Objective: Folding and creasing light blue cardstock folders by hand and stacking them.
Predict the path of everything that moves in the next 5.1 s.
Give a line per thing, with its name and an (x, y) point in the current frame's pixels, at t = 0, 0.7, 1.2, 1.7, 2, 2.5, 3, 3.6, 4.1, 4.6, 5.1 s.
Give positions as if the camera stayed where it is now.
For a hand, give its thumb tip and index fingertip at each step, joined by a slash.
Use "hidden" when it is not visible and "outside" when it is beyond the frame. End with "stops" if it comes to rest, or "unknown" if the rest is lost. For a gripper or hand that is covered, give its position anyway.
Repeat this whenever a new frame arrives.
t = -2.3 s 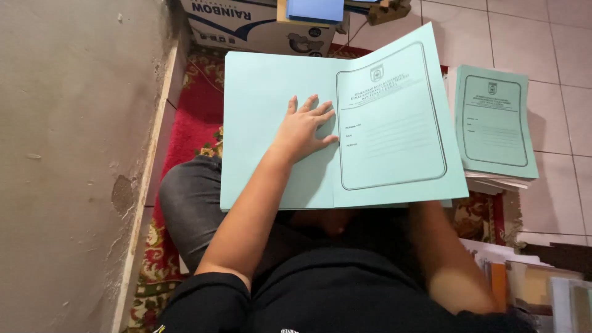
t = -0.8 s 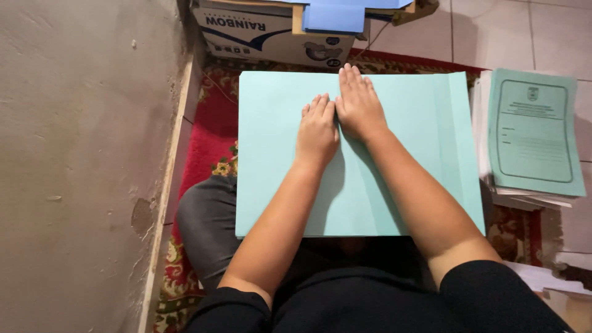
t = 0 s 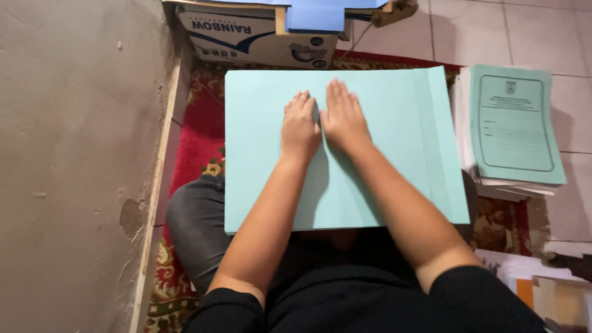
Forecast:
left hand: (313, 119)/(314, 99) (336, 127)/(332, 105) (347, 119)/(331, 97) (342, 118)/(330, 92) (342, 119)/(328, 92) (330, 116)/(332, 95) (334, 118)/(331, 95) (327, 119)/(331, 95) (330, 117)/(328, 93) (352, 167)/(348, 140) (347, 109)/(332, 86)
right hand: (323, 112)/(329, 85) (369, 172)/(376, 146) (404, 162)/(431, 142) (395, 88)/(412, 71) (400, 154)/(420, 129) (332, 150)/(340, 123) (406, 105)/(425, 87) (328, 178)/(334, 144) (402, 107)/(424, 88) (406, 136)/(422, 113) (409, 142)/(425, 117)

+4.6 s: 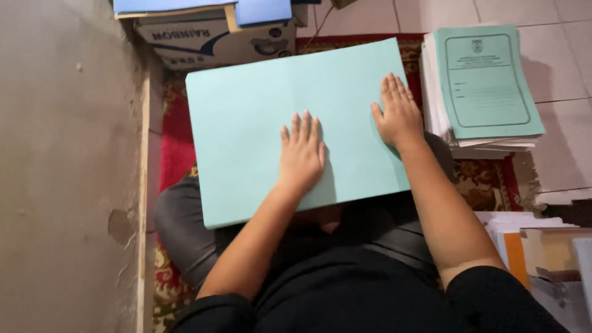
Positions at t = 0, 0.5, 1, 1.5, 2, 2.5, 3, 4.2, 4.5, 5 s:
light blue cardstock folder: (486, 81) (486, 81) (486, 81) (486, 81) (486, 81) (486, 81) (486, 81) (486, 81) (486, 81) (490, 94)
left hand: (323, 145)/(316, 120) (311, 90)/(293, 69) (301, 80)/(287, 61) (306, 85)/(293, 65) (314, 116)/(307, 92) (310, 111)/(300, 88) (335, 171)/(327, 143) (347, 110)/(331, 82) (340, 108)/(323, 83) (338, 107)/(321, 82)
right hand: (373, 106)/(386, 80) (376, 111)/(388, 83) (361, 60)/(370, 39) (382, 159)/(397, 130) (357, 65)/(374, 41) (362, 64)/(381, 38) (366, 103)/(382, 80) (372, 128)/(389, 100) (411, 171)/(413, 152) (454, 138)/(466, 133)

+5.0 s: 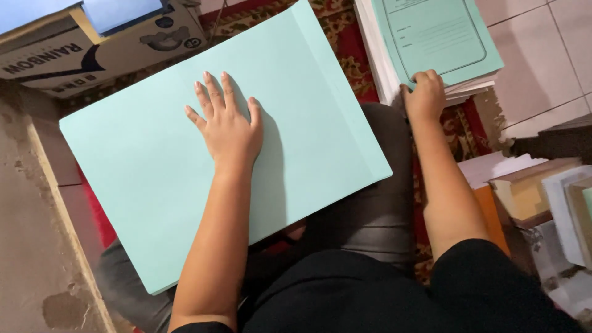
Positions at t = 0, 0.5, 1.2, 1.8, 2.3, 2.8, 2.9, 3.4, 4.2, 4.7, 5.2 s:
light blue cardstock folder: (432, 30) (422, 24) (247, 114) (279, 109) (276, 111) (274, 113) (273, 113) (261, 118) (223, 146) stops
left hand: (252, 102)/(223, 75) (254, 104)/(226, 79) (231, 149)/(229, 130) (210, 136)/(194, 108) (231, 142)/(207, 105) (232, 143)/(207, 106) (232, 143)/(207, 105) (233, 142)/(207, 105) (69, 195)/(38, 174) (217, 107)/(200, 82) (215, 111)/(201, 87)
right hand: (403, 90)/(414, 81) (441, 46)/(441, 45) (319, 157)/(330, 126) (346, 127)/(349, 85) (339, 130)/(344, 88) (333, 129)/(339, 95) (324, 134)/(334, 95) (321, 114)/(301, 95) (235, 202)/(221, 166) (233, 184)/(224, 162) (326, 132)/(317, 106)

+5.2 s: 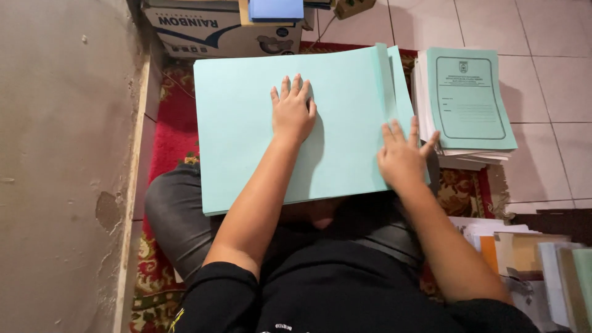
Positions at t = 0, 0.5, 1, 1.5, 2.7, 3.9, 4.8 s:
left hand: (311, 102)/(307, 82) (311, 101)/(307, 81) (312, 100)/(308, 79) (313, 102)/(304, 79) (310, 100)/(298, 76) (321, 131)/(317, 107) (310, 75)/(295, 55)
right hand: (386, 149)/(385, 128) (407, 135)/(412, 118) (380, 112)/(408, 94) (376, 128)/(389, 101) (382, 148)/(395, 121) (366, 99)/(386, 79) (363, 104)/(382, 84)

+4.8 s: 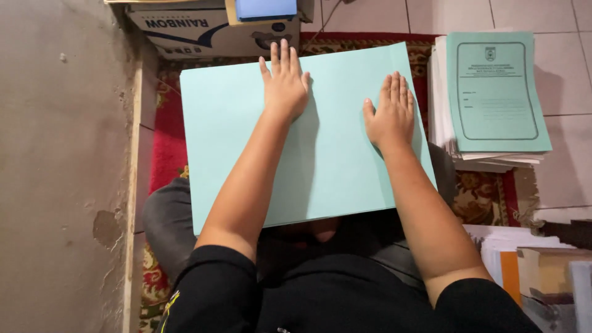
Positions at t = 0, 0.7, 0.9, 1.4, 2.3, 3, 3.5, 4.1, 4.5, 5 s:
left hand: (308, 73)/(291, 51) (275, 112)/(279, 83) (268, 107)/(275, 83) (295, 112)/(297, 92) (301, 113)/(296, 88) (299, 111)/(292, 86) (298, 113)/(291, 85) (307, 122)/(298, 94) (316, 171)/(307, 143) (304, 76)/(285, 54)
right hand: (366, 102)/(389, 78) (286, 180)/(287, 142) (290, 132)/(302, 97) (367, 83)/(390, 60) (363, 56)/(384, 35) (377, 160)/(396, 130) (363, 58)/(381, 38) (367, 112)/(387, 86) stops

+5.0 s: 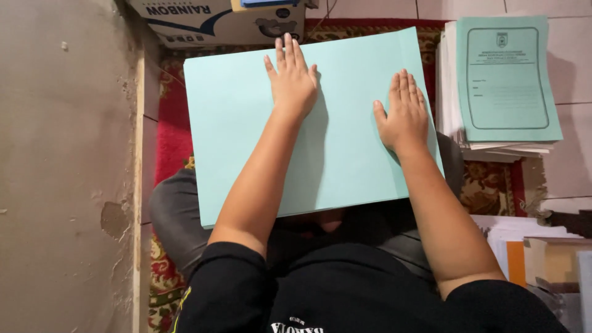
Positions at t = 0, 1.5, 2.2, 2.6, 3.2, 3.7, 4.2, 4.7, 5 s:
light blue cardstock folder: (506, 78) (506, 78) (506, 78) (507, 95) (504, 92) (507, 96) stops
left hand: (312, 65)/(292, 42) (320, 115)/(302, 87) (344, 113)/(333, 86) (340, 111)/(330, 85) (337, 114)/(329, 85) stops
right hand: (379, 102)/(399, 74) (377, 116)/(395, 85) (467, 140)/(470, 136) (466, 132)/(473, 132) (476, 132)/(475, 135) (472, 145)/(476, 135) (476, 142)/(474, 134) (469, 146)/(477, 131) (465, 141)/(475, 134)

